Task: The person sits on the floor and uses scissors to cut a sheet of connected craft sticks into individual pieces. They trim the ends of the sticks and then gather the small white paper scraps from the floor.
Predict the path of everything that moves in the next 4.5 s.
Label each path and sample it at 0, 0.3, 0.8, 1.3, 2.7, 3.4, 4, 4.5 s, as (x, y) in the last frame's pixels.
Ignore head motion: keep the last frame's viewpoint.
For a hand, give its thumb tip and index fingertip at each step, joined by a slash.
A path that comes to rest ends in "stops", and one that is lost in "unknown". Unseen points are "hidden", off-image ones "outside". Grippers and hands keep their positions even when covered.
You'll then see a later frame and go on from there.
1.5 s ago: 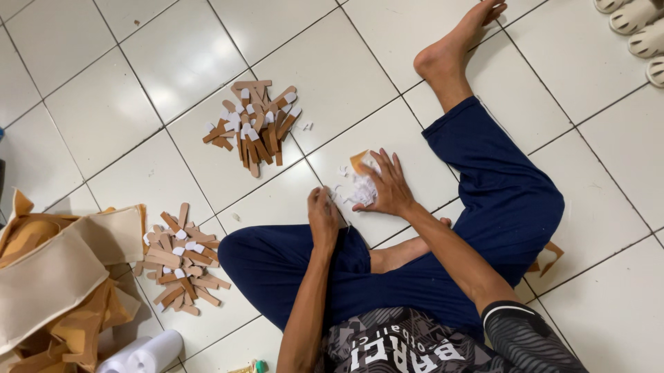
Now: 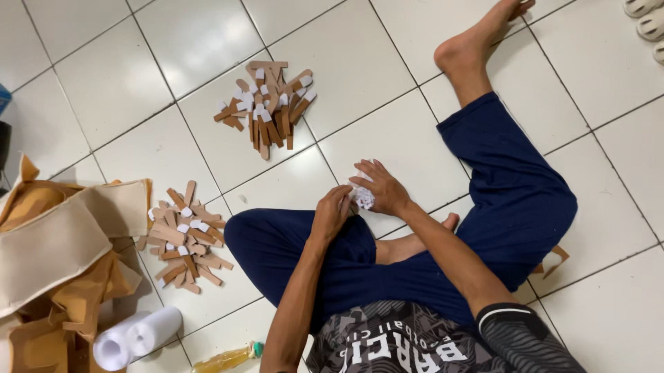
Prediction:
bunch of white paper scraps: (361, 196) (362, 205) (404, 152) (428, 180) (389, 195) (373, 201) (305, 231) (267, 284)
left hand: (352, 199)/(349, 189) (353, 198)/(352, 195) (357, 208)/(352, 199) (378, 163)/(379, 159) (362, 191)/(359, 185) (299, 243)/(295, 237) (315, 327)/(273, 342) (308, 327)/(264, 343)
right hand: (355, 200)/(346, 175) (357, 204)/(347, 184) (381, 146)/(388, 153) (418, 157)/(420, 165) (380, 166)/(379, 178) (360, 177)/(360, 191) (284, 213)/(288, 228) (239, 277)/(247, 290)

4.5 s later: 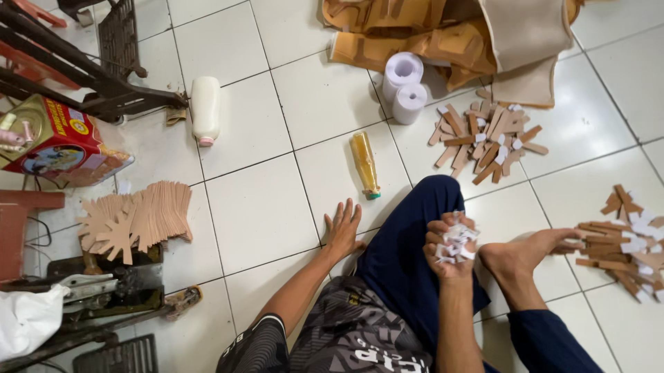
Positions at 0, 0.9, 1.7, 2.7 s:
bunch of white paper scraps: (455, 243) (387, 216) (268, 171) (210, 160)
left hand: (365, 246)/(359, 203) (277, 231)/(257, 223) (249, 236)/(230, 233) (260, 238)/(240, 233)
right hand: (465, 217)/(454, 224) (383, 192)/(376, 201) (253, 154)/(254, 165) (199, 145)/(199, 150)

